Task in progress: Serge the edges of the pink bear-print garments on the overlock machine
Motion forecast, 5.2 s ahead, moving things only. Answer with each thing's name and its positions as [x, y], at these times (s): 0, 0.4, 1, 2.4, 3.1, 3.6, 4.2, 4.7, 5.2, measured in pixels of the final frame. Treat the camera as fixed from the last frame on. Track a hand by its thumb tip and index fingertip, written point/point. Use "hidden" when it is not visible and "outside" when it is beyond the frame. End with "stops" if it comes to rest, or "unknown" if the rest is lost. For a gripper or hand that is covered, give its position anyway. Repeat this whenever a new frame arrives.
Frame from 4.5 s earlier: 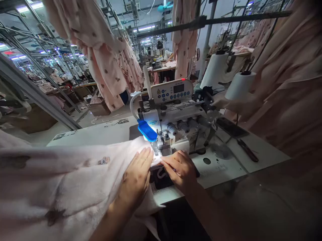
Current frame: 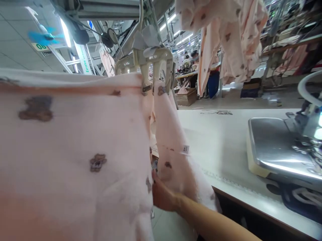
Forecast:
pink bear-print garment: hidden [188, 151] [187, 133] [220, 133] [217, 137] [224, 135] [228, 140] [229, 141] [225, 139]

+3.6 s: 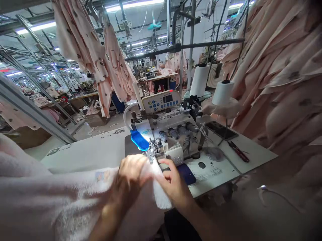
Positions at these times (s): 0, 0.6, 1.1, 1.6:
pink bear-print garment: [70, 201] [69, 210] [67, 214] [68, 209]
left hand: [154, 174]/[150, 164] [155, 208]/[162, 198] [156, 217]/[164, 208] [147, 200]/[156, 186]
right hand: [158, 177]/[159, 166] [163, 203]/[172, 214] [173, 209]/[164, 200] [167, 195]/[163, 196]

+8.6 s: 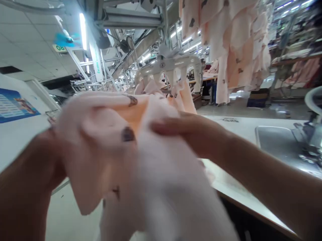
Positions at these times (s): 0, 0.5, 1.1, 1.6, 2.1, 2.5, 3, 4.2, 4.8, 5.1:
pink bear-print garment: hidden hidden [184, 150] [178, 141] [181, 141] [194, 136] [221, 135] [234, 136] [236, 143] [236, 143]

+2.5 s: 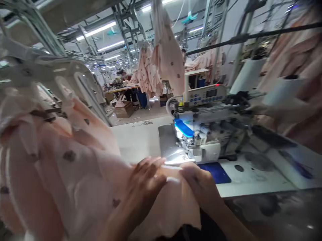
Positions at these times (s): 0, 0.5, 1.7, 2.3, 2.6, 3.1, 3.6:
pink bear-print garment: [88, 181] [120, 162] [136, 154] [136, 163] [136, 164] [130, 165] [129, 162]
left hand: [161, 178]/[167, 181] [180, 160]/[185, 162] [188, 154]/[185, 147] [190, 187]/[199, 182] [194, 195]/[203, 185] [191, 183]/[199, 170] [178, 160]/[188, 148]
right hand: [184, 170]/[183, 174] [201, 163]/[198, 152] [199, 165]/[197, 151] [204, 187]/[213, 199] [212, 190]/[213, 201] [211, 180]/[207, 182] [201, 155]/[196, 155]

